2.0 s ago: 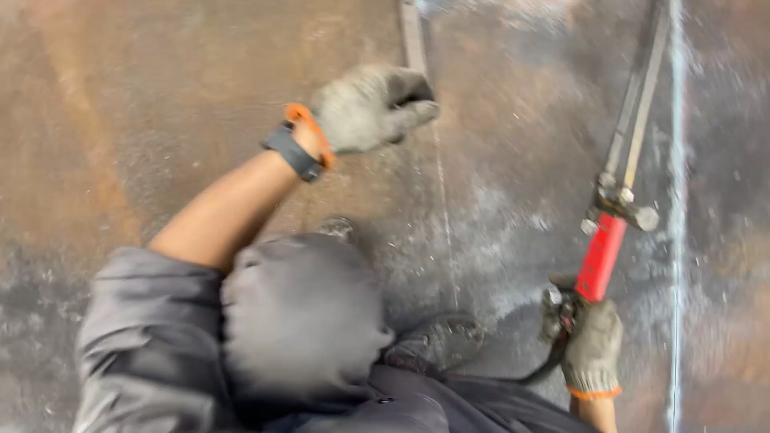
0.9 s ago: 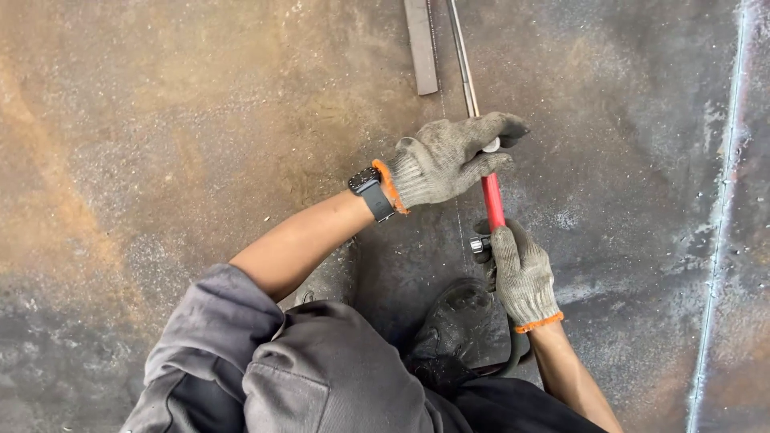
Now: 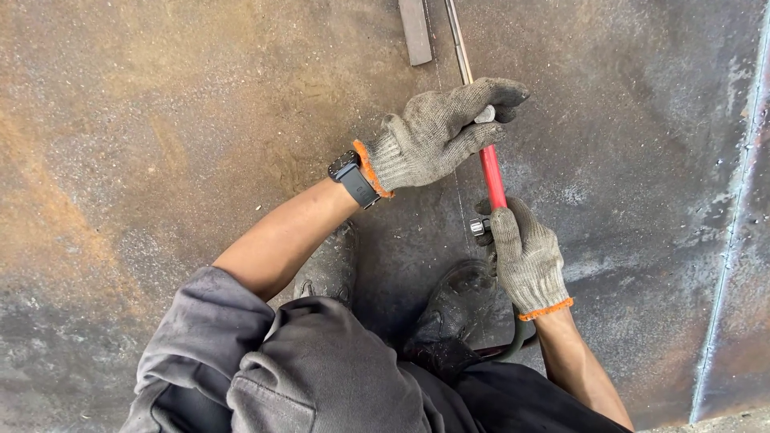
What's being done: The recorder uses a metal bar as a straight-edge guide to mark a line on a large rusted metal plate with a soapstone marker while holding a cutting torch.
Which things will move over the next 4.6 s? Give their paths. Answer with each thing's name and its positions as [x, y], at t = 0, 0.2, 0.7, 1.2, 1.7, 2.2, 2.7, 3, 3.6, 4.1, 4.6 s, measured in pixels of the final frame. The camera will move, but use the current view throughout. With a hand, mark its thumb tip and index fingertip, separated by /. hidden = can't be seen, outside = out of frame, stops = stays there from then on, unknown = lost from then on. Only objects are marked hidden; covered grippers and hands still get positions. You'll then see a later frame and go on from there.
right hand: [494, 210]/[492, 205] [493, 210]/[495, 201] [472, 223]/[487, 209] stops

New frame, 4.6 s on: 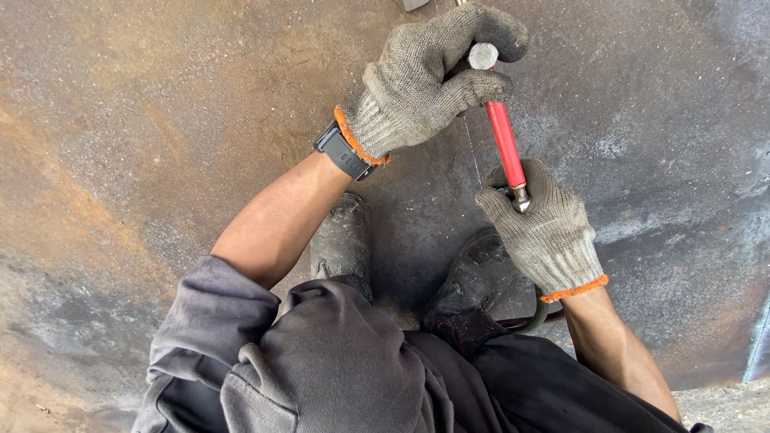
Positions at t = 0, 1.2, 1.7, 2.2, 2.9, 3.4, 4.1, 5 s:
left hand: [502, 86]/[510, 35] [501, 72]/[520, 39] [503, 86]/[516, 39] [502, 90]/[515, 32] [503, 76]/[518, 48] [497, 73]/[514, 57] [501, 76]/[520, 54] [502, 80]/[519, 54]

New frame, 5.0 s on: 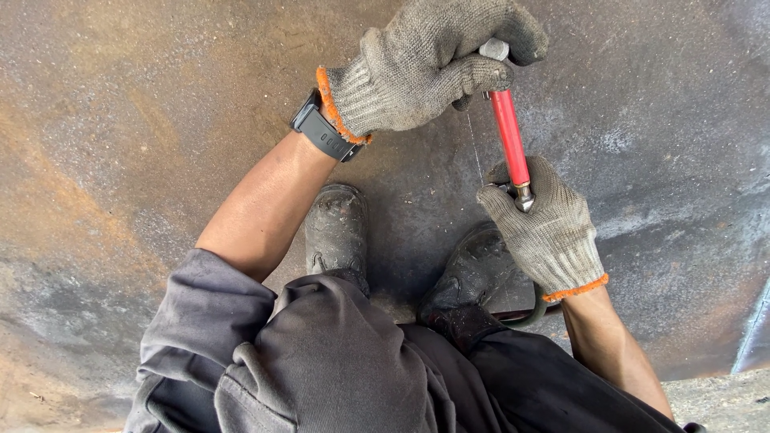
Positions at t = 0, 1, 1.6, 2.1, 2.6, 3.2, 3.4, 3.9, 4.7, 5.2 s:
cutting torch with red handle: [504, 112] [507, 114] [508, 116] [508, 119] [508, 122] [510, 125] [511, 127] [510, 131] stops
left hand: [512, 72]/[531, 43] [510, 87]/[526, 33] [512, 95]/[529, 33] [516, 98]/[533, 35] [510, 102]/[529, 38] [512, 111]/[525, 44] [517, 112]/[528, 43] [516, 115]/[533, 43] [521, 120]/[525, 50] [523, 120]/[527, 48]
right hand: [482, 195]/[505, 181] [481, 196]/[505, 180] [484, 197]/[505, 184] [483, 199]/[506, 183] [484, 202]/[505, 185] [486, 203]/[508, 188] [486, 203]/[507, 187] stops

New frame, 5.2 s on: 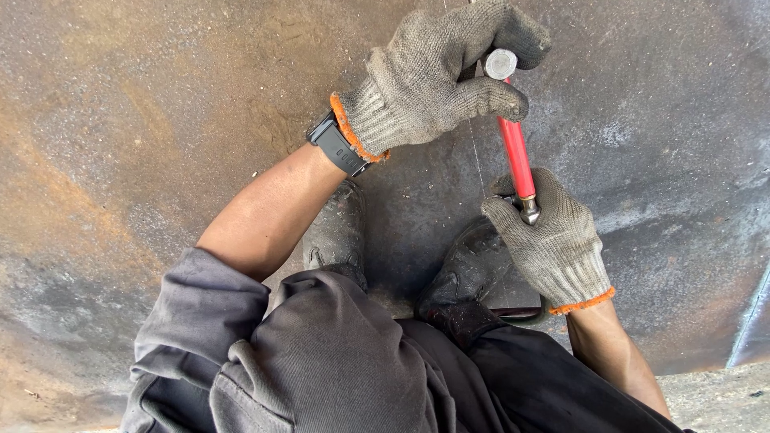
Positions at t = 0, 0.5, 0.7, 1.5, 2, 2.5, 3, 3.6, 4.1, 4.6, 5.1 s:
cutting torch with red handle: [510, 130] [512, 132] [511, 133] [512, 139] [513, 144] [513, 147] [514, 150] [515, 153] [517, 156] stops
left hand: [522, 113]/[528, 41] [518, 119]/[526, 48] [524, 121]/[528, 42] [523, 124]/[520, 50] [519, 132]/[514, 37] [526, 133]/[533, 60] [521, 135]/[526, 67] [531, 140]/[536, 67] [533, 142]/[532, 71] [534, 144]/[539, 75] [533, 149]/[529, 71]
right hand: [485, 204]/[506, 191] [486, 208]/[508, 193] [485, 209]/[510, 194] [486, 212]/[507, 199] [486, 217]/[511, 203] [487, 220]/[512, 205] [488, 222]/[515, 209] [490, 224]/[513, 211] [490, 227]/[513, 214] stops

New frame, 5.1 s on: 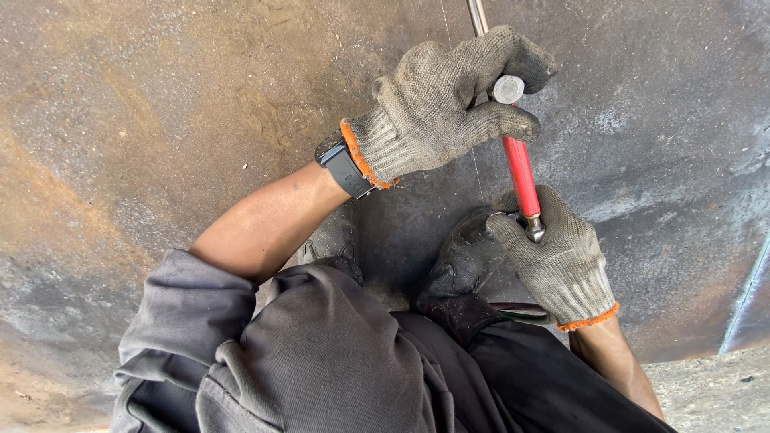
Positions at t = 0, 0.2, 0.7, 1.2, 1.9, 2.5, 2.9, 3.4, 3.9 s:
cutting torch with red handle: [515, 149] [516, 150] [517, 155] [518, 157] [519, 162] [520, 168] [520, 173] [523, 177] [523, 180]
left hand: [531, 135]/[526, 55] [527, 135]/[525, 57] [529, 141]/[527, 66] [533, 142]/[538, 73] [533, 148]/[523, 65] [540, 153]/[536, 88] [539, 159]/[536, 90] [542, 165]/[540, 97] [541, 166]/[543, 101]
right hand: [489, 223]/[511, 207] [488, 224]/[513, 208] [487, 226]/[512, 209] [490, 230]/[514, 212] [492, 232]/[519, 216] [494, 238]/[523, 219] [496, 241]/[526, 225] [495, 245]/[522, 226] [496, 246]/[527, 234]

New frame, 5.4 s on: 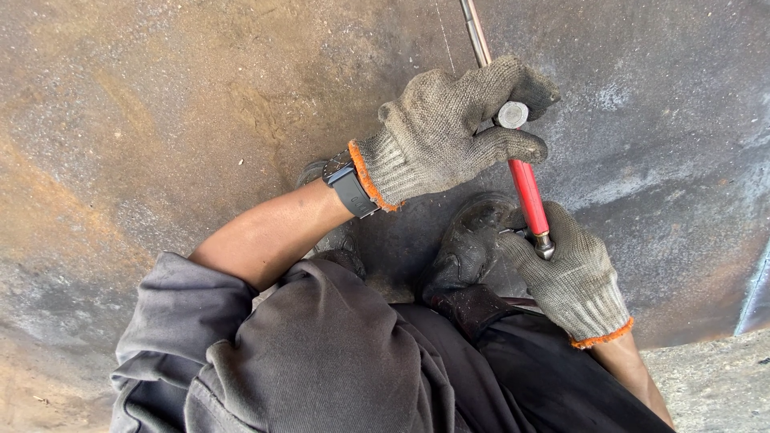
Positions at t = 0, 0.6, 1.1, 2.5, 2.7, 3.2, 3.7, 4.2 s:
cutting torch with red handle: [522, 172] [522, 177] [523, 180] [526, 189] [526, 190] [528, 195] stops
left hand: [536, 152]/[541, 87] [539, 156]/[543, 95] [538, 159]/[543, 98] [541, 171]/[545, 110] [542, 171]/[545, 113] [542, 176]/[550, 116] [545, 181]/[551, 118] [545, 183]/[550, 124]
right hand: [497, 241]/[528, 222] [500, 244]/[526, 220] [501, 246]/[528, 226] [506, 256]/[527, 233] [507, 255]/[525, 235] [508, 258]/[530, 233] stops

